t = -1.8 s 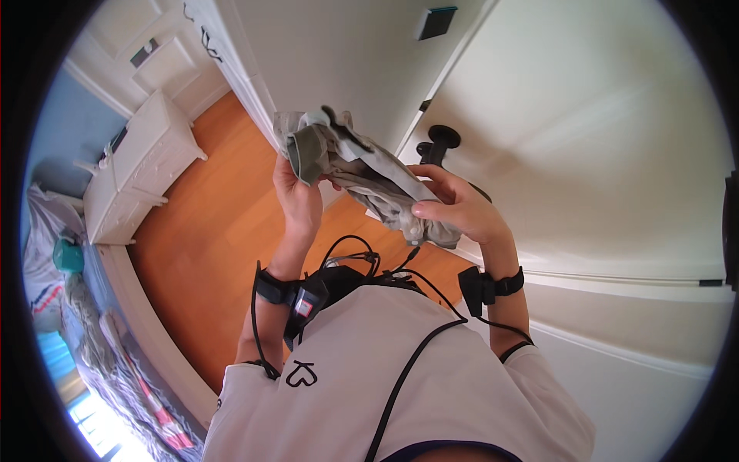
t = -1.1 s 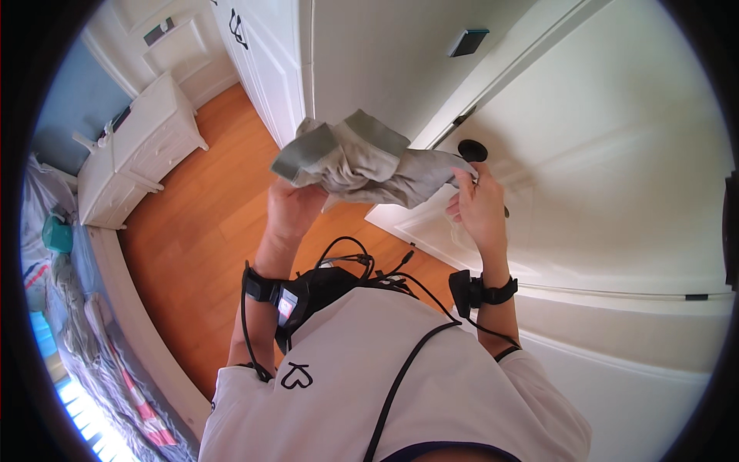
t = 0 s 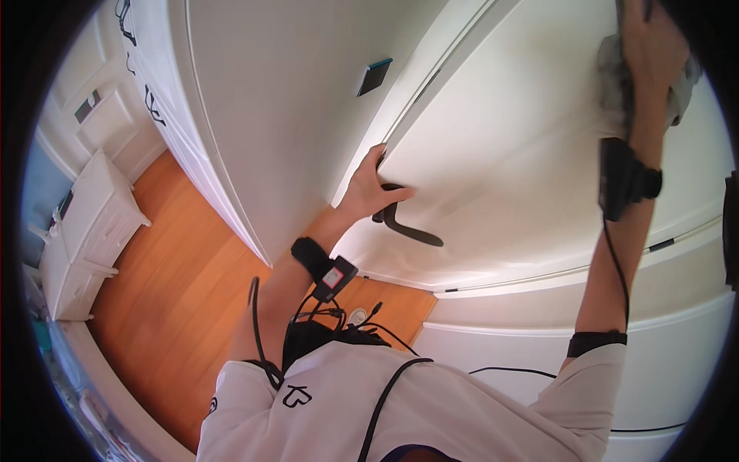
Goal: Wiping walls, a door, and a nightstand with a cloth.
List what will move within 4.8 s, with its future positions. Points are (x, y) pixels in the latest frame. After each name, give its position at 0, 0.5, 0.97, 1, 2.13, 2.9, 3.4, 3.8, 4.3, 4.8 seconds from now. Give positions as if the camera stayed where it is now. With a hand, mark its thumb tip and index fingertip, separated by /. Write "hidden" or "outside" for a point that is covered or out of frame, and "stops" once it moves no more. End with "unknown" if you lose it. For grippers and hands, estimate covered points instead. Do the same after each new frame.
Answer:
grey cloth garment: hidden (461, 118) hidden hidden (304, 219) (290, 181) outside (413, 88) hidden outside
white door with black handle: (531, 162) (560, 152) (525, 152) (508, 144) (502, 164) (517, 157) (545, 153) (596, 107) (591, 89) (550, 146)
left hand: (411, 192)/(387, 147) (397, 186)/(375, 143) (407, 189)/(379, 147) (404, 189)/(377, 148) (325, 214)/(328, 191) (320, 199)/(313, 170) (513, 6)/(520, 10) (432, 112)/(442, 80) unknown

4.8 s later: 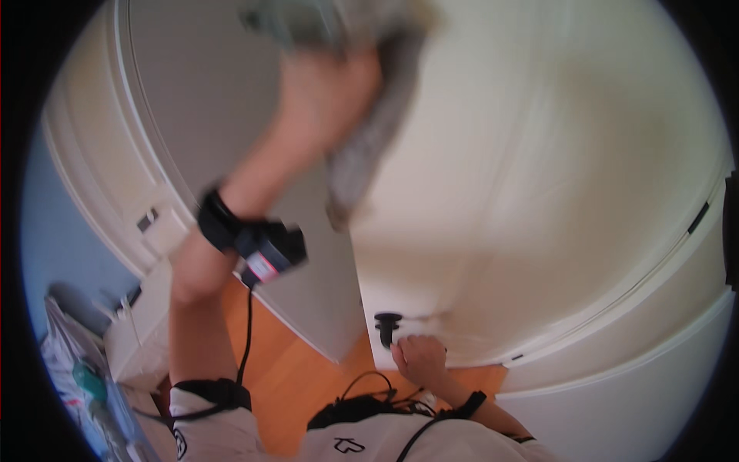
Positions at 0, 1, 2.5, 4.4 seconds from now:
grey cloth garment: (372, 75) (357, 312) (377, 325) (373, 356)
white door with black handle: (520, 196) (488, 253) (496, 272) (491, 307)
left hand: (349, 48)/(347, 22) (396, 326)/(397, 312) (398, 340)/(403, 326) (384, 353)/(385, 351)
right hand: (392, 348)/(402, 352) (411, 340)/(414, 344) (417, 354)/(429, 349) (447, 344)/(452, 339)

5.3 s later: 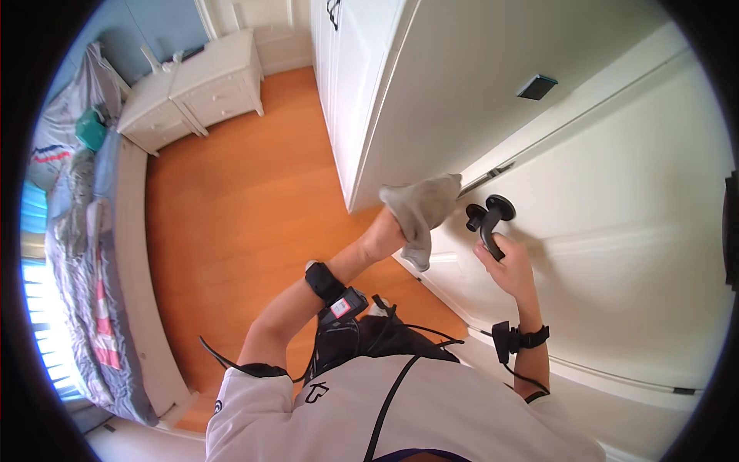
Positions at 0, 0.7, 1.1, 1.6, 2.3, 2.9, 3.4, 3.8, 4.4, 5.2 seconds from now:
grey cloth garment: (419, 210) (321, 239) (198, 245) (173, 195) (197, 87) (190, 53) (213, 29) (200, 54) (211, 61) (178, 81)
white door with black handle: (589, 243) (577, 267) (577, 267) (577, 267) (577, 267) (577, 267) hidden hidden hidden hidden
left hand: (412, 203)/(430, 196) (312, 270)/(320, 233) (199, 279)/(202, 221) (171, 204)/(180, 175) (183, 83)/(192, 75) (182, 41)/(189, 43) (178, 66)/(179, 68) (165, 92)/(163, 94) (158, 91)/(151, 90) (158, 89)/(151, 89)
right hand: (478, 248)/(484, 250) (378, 247)/(372, 236) (245, 222)/(257, 202) (187, 169)/(187, 156) (222, 70)/(230, 68) (204, 40)/(194, 49) (222, 17)/(216, 19) (202, 51)/(213, 49) (203, 69)/(208, 64) (195, 58)/(192, 51)

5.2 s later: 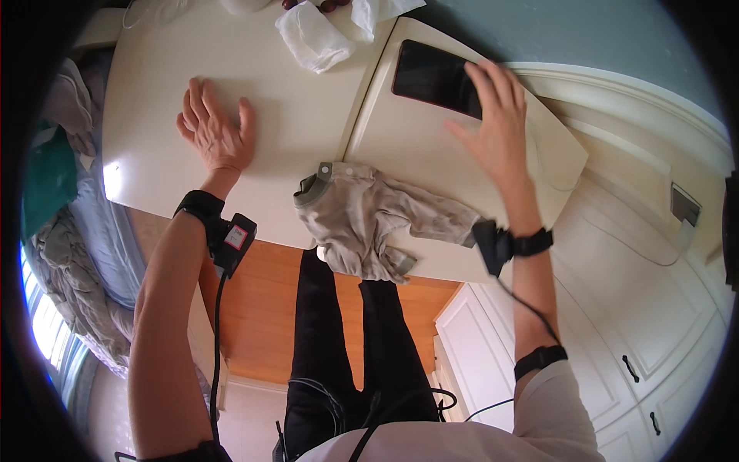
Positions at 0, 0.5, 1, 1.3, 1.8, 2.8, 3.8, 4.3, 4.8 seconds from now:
grey cloth garment: (367, 217) (367, 217) (339, 209) (320, 181) (314, 179) hidden (215, 155) (208, 169) (208, 169)
clear plastic cup: (154, 10) (154, 10) (154, 10) (154, 10) (154, 10) (154, 10) (154, 10) outside outside
left hand: (244, 99)/(209, 79) (248, 97)/(211, 77) (248, 98)/(212, 78) (237, 95)/(215, 73) (136, 111)/(115, 106) (142, 121)/(114, 125) stops
right hand: (454, 119)/(466, 75) (461, 103)/(467, 52) (318, 238)/(302, 206) (286, 197)/(270, 168) (299, 196)/(287, 166) unknown

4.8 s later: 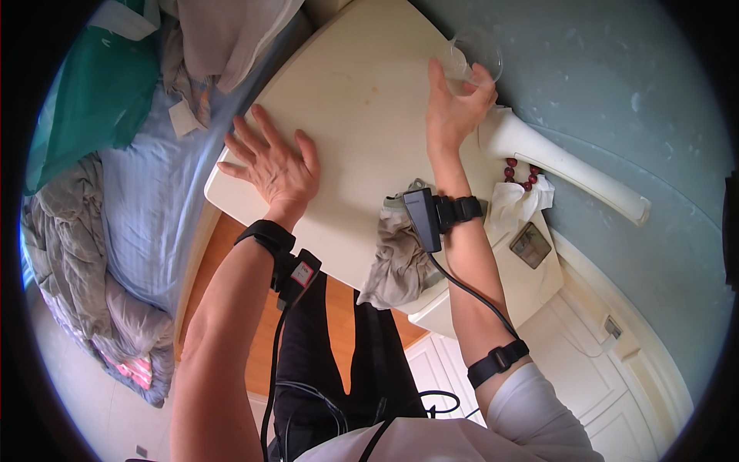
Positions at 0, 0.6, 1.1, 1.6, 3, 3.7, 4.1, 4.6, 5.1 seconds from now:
grey cloth garment: (400, 254) (392, 203) (356, 86) (283, 173) (407, 272) (472, 331) (493, 311) (499, 309) (532, 285)
left hand: (302, 136)/(255, 107) (303, 137)/(257, 108) (303, 139)/(258, 111) (184, 159)/(159, 144) (364, 127)/(351, 88) (365, 125)/(353, 84) (346, 115)/(331, 71) (337, 111)/(326, 72) (322, 97)/(310, 57)
right hand: (432, 67)/(477, 69) (356, 216)/(361, 183) (293, 71)/(303, 40) (233, 218)/(223, 193) (371, 303)/(384, 283) (456, 345)/(473, 341) (477, 310)/(491, 303) (479, 309)/(490, 300) (515, 283)/(522, 272)

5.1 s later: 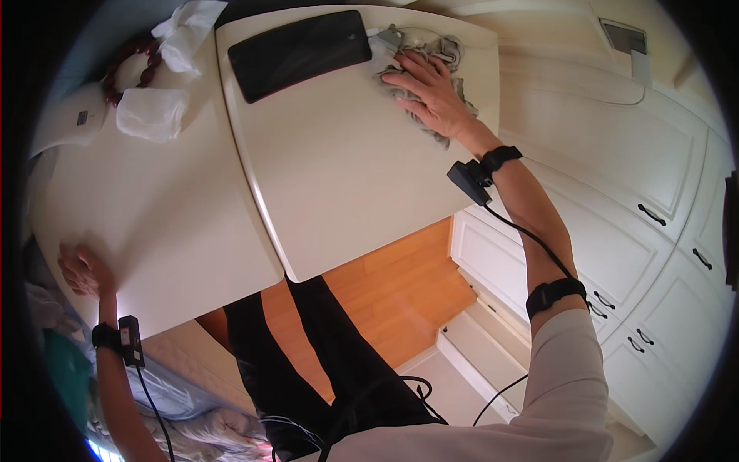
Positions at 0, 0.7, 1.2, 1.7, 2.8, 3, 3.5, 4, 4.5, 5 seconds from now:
grey cloth garment: (424, 79) (480, 117) (493, 54) (485, 179) (300, 195) (300, 195) (309, 156) (319, 53) (308, 139) (324, 40)
black smartphone: (300, 54) (300, 54) (300, 54) (300, 54) (302, 58) (409, 98) (392, 118) stops
folded white tissue: (151, 113) (151, 113) (151, 113) (151, 113) (151, 113) (151, 113) (151, 113) (151, 113) (151, 113) (199, 68)
left hand: (77, 245)/(58, 244) (74, 251)/(58, 250) (72, 256)/(57, 254) (80, 241)/(62, 240) (91, 232)/(70, 233) stops
right hand: (403, 100)/(389, 80) (462, 129)/(471, 110) (488, 56)/(494, 40) (492, 168)/(507, 166) (345, 66)/(302, 29) (437, 109)/(409, 70) (275, 181)/(263, 152) (250, 34)/(260, 13) (262, 193)/(257, 158) (279, 23)/outside

